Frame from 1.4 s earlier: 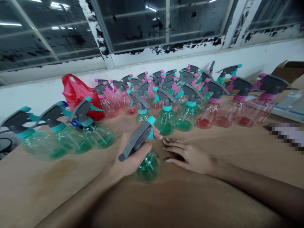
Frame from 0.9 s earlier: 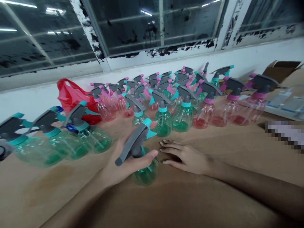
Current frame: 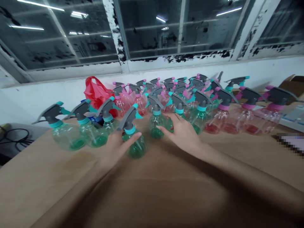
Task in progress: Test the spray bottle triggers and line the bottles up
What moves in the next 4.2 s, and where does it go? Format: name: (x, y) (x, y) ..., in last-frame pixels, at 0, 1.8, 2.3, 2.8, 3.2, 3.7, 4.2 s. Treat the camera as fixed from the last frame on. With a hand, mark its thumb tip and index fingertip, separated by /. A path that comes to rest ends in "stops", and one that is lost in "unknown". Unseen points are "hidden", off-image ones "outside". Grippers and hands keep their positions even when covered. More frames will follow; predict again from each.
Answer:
green spray bottle with grey and teal trigger: (133, 136) (135, 120) stops
green spray bottle with grey and teal trigger: (157, 118) (170, 188) (180, 160) (174, 148) (179, 146) stops
left hand: (139, 133)/(136, 131) (172, 163)/(179, 137) (181, 145)/(186, 130) (173, 141)/(181, 128) (179, 143)/(189, 139) (179, 138)/(187, 122) (180, 139)/(187, 123)
right hand: (160, 126)/(164, 116) (159, 216)/(163, 165) (184, 164)/(179, 147) (184, 158)/(176, 147) stops

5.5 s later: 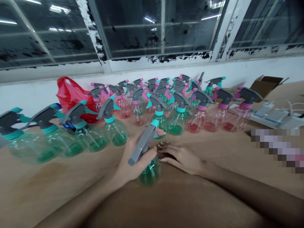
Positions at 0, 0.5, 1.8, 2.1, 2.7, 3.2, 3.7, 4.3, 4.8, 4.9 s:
green spray bottle with grey and teal trigger: (147, 158) (147, 159) (148, 164) (150, 162) stops
left hand: (154, 149)/(163, 134) (155, 148)/(164, 133) (158, 151)/(163, 147) (158, 150)/(167, 138) (159, 149)/(167, 136) (159, 149)/(167, 138) (159, 149)/(165, 142) (161, 147)/(168, 137) stops

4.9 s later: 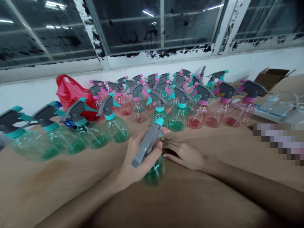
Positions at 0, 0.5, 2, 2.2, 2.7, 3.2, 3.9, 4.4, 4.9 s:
green spray bottle with grey and teal trigger: (152, 158) (151, 159) (151, 159) (150, 159) (140, 141) (137, 128) (136, 121) stops
left hand: (162, 142)/(169, 132) (161, 142)/(169, 131) (162, 140)/(166, 131) (160, 140)/(165, 132) (149, 126)/(149, 116) (124, 152)/(125, 138) (123, 168)/(128, 166) (134, 154)/(138, 152) (141, 150)/(144, 147)
right hand: (165, 157)/(159, 149) (165, 157)/(159, 149) (169, 155)/(164, 148) (168, 162)/(164, 149) (140, 164)/(145, 137) (135, 140)/(142, 124) (134, 130)/(141, 117) (163, 117)/(167, 112) (153, 120)/(163, 111)

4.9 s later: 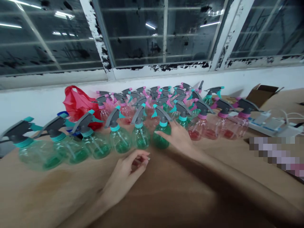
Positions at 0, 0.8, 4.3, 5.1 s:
green spray bottle with grey and teal trigger: (163, 129) (158, 166) (146, 170) (151, 175)
left hand: (145, 161)/(148, 158) (167, 150)/(165, 138) (154, 161)/(163, 159) (158, 163)/(169, 149)
right hand: (157, 131)/(166, 123) (150, 195)/(159, 157) (165, 169)/(163, 159) (165, 169)/(162, 159)

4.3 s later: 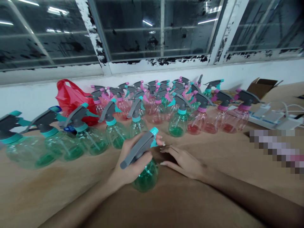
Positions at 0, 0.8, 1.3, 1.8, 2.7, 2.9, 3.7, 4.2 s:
green spray bottle with grey and teal trigger: (143, 163) (148, 169) stops
left hand: (152, 154)/(162, 151) (156, 156)/(167, 141) (157, 154)/(167, 140) (156, 155)/(167, 140) (154, 155)/(164, 142) (155, 155)/(164, 143) (153, 156)/(164, 143) (153, 156)/(164, 147)

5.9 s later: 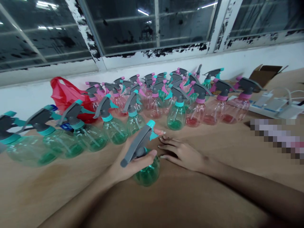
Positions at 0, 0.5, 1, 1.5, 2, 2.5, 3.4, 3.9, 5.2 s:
green spray bottle with grey and teal trigger: hidden (145, 158) (145, 155) (144, 153) (158, 122) (154, 115) stops
green spray bottle with grey and teal trigger: (178, 110) (178, 110) (178, 110) (178, 110) (178, 110) (177, 110) (183, 134) (152, 171) (143, 161)
right hand: (164, 158)/(158, 148) (164, 158)/(158, 148) (163, 157)/(159, 146) (167, 153)/(162, 145) (190, 117)/(189, 112) (173, 114)/(180, 103) (174, 149)/(185, 128) (149, 195)/(154, 157) (170, 155)/(165, 147)

